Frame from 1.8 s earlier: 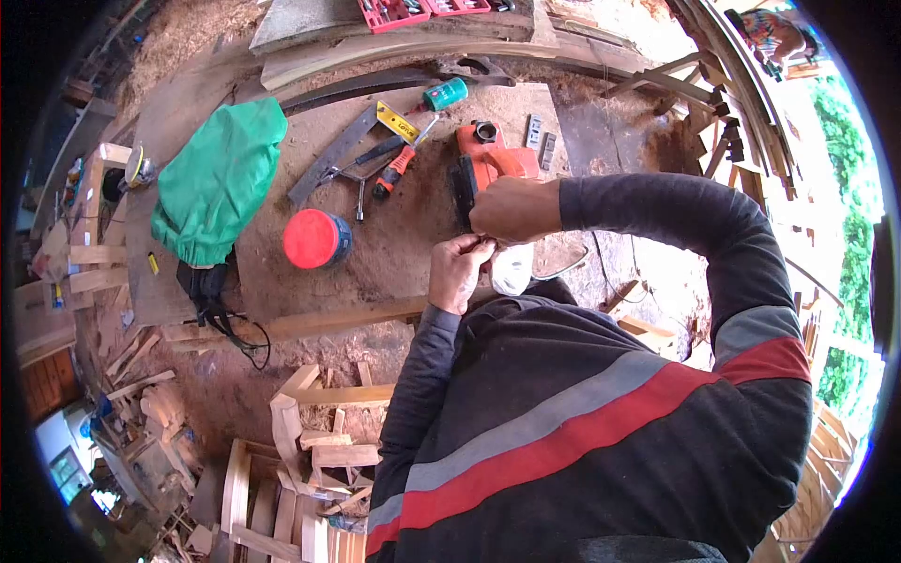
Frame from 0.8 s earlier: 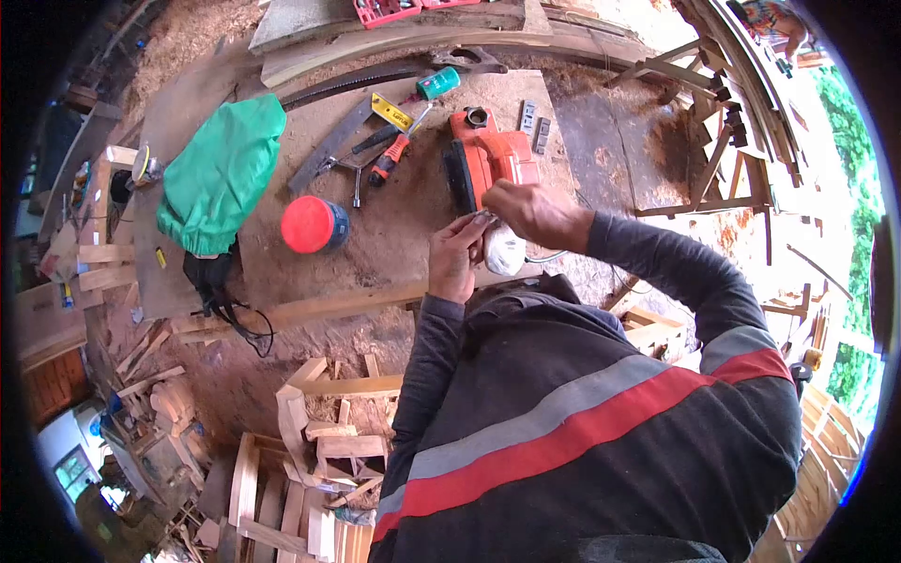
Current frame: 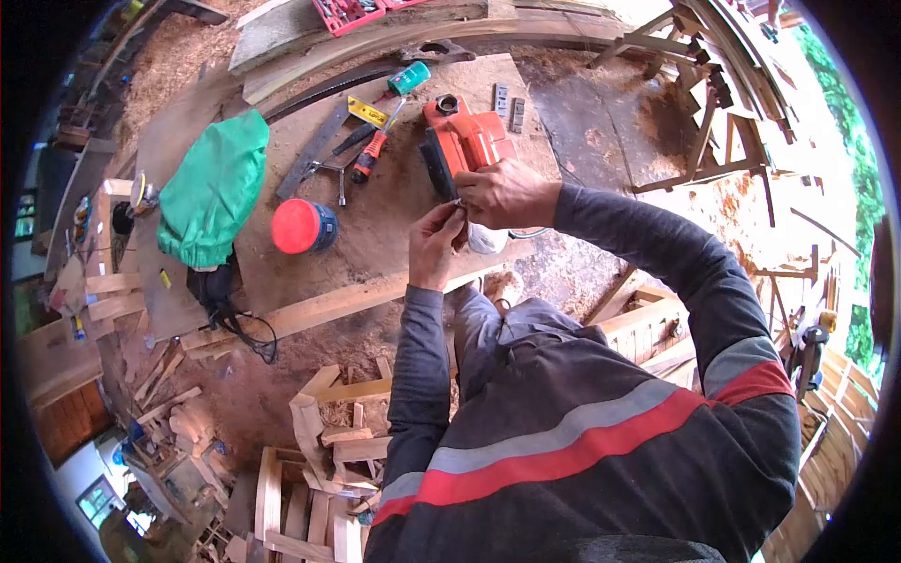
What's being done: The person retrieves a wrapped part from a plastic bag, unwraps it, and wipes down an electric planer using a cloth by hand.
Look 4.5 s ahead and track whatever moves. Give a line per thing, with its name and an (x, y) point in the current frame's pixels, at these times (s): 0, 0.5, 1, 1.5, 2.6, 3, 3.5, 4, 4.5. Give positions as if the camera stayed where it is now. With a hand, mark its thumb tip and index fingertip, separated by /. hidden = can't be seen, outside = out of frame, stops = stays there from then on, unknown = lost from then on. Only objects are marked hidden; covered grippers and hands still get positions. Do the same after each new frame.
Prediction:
small white plastic bag: (487, 238) (473, 231) (464, 220) (465, 219) (457, 207) (463, 212) (464, 214) (471, 224) (484, 219)
left hand: (459, 211)/(466, 205) (459, 202)/(464, 204) (455, 198)/(468, 200) (457, 202)/(470, 200) (445, 201)/(456, 197) (453, 197)/(458, 191) (457, 182)/(462, 194) (453, 207)/(462, 214) (459, 203)/(459, 209)
right hand: (470, 211)/(478, 200) (467, 207)/(468, 200) (467, 198)/(466, 192) (469, 198)/(471, 189) (462, 213)/(460, 191) (478, 202)/(476, 191) (488, 227)/(475, 213) (450, 195)/(447, 193) (454, 194)/(465, 188)

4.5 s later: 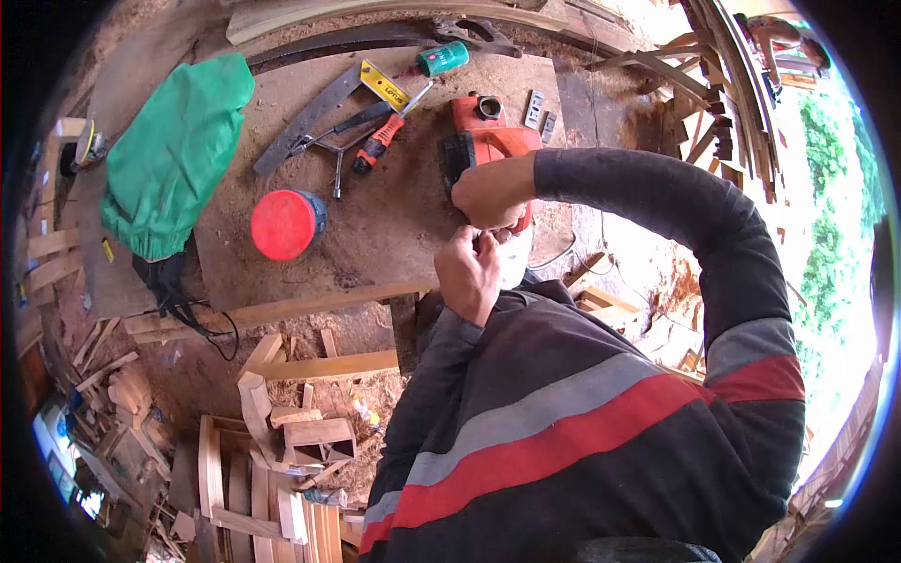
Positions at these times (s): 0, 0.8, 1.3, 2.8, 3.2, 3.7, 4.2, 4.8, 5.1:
orange electric planer: (487, 151) (487, 151) (487, 151) (487, 151) (496, 163) (598, 204) (594, 240) (584, 269) (583, 276)
small white plastic bag: (512, 258) (513, 261) (513, 267) (507, 256) (522, 259) (586, 303) (609, 340) (616, 374) (615, 385)
left hand: (489, 234)/(487, 239) (497, 243)/(498, 234) (485, 234)/(499, 230) (479, 226)/(483, 224) (422, 237)/(421, 225) (451, 248)/(450, 242) (492, 283)/(488, 276) (494, 329)/(492, 319) (590, 297)/(588, 272)
right hand: (485, 223)/(496, 215) (521, 231)/(494, 233) (521, 249)/(519, 232) (539, 237)/(545, 226) (519, 173)/(514, 175) (623, 235)/(615, 242) (618, 273)/(614, 256) (615, 318)/(609, 295) (607, 333)/(605, 308)

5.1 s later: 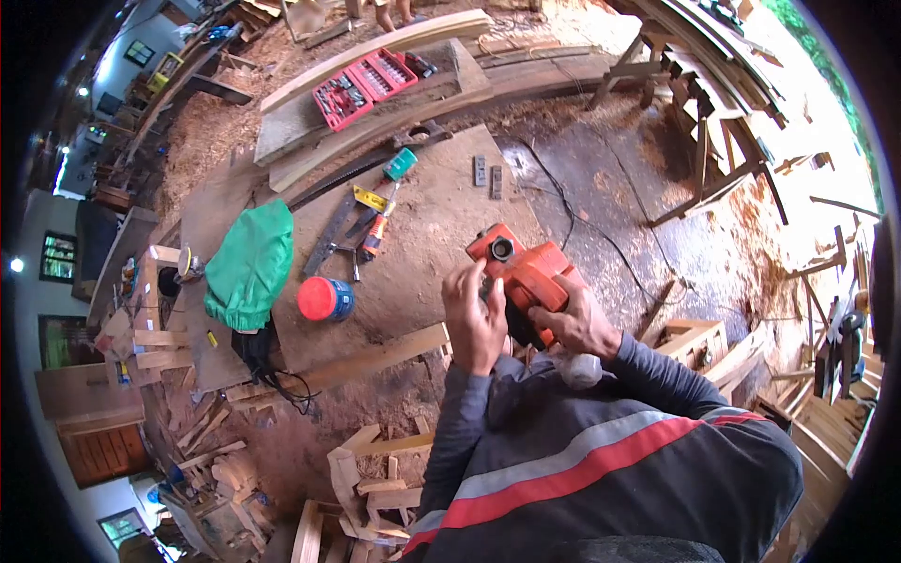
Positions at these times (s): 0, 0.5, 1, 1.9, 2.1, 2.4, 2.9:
orange electric planer: (527, 279) (547, 279) (561, 260) (471, 245) (462, 244) (452, 246) (446, 244)
small white plastic bag: (580, 370) (605, 365) (616, 352) (519, 316) (506, 312) (501, 305) (498, 300)
left hand: (498, 285)/(480, 263) (533, 255)/(520, 225) (543, 239)/(534, 210) (444, 224)/(431, 204) (434, 226)/(420, 206) (423, 229)/(408, 211) (422, 229)/(405, 216)
right hand: (536, 314)/(541, 295) (563, 312)/(563, 292) (571, 295)/(577, 279) (460, 267)/(478, 258) (448, 266)/(467, 257) (433, 268)/(456, 254) (426, 262)/(450, 252)

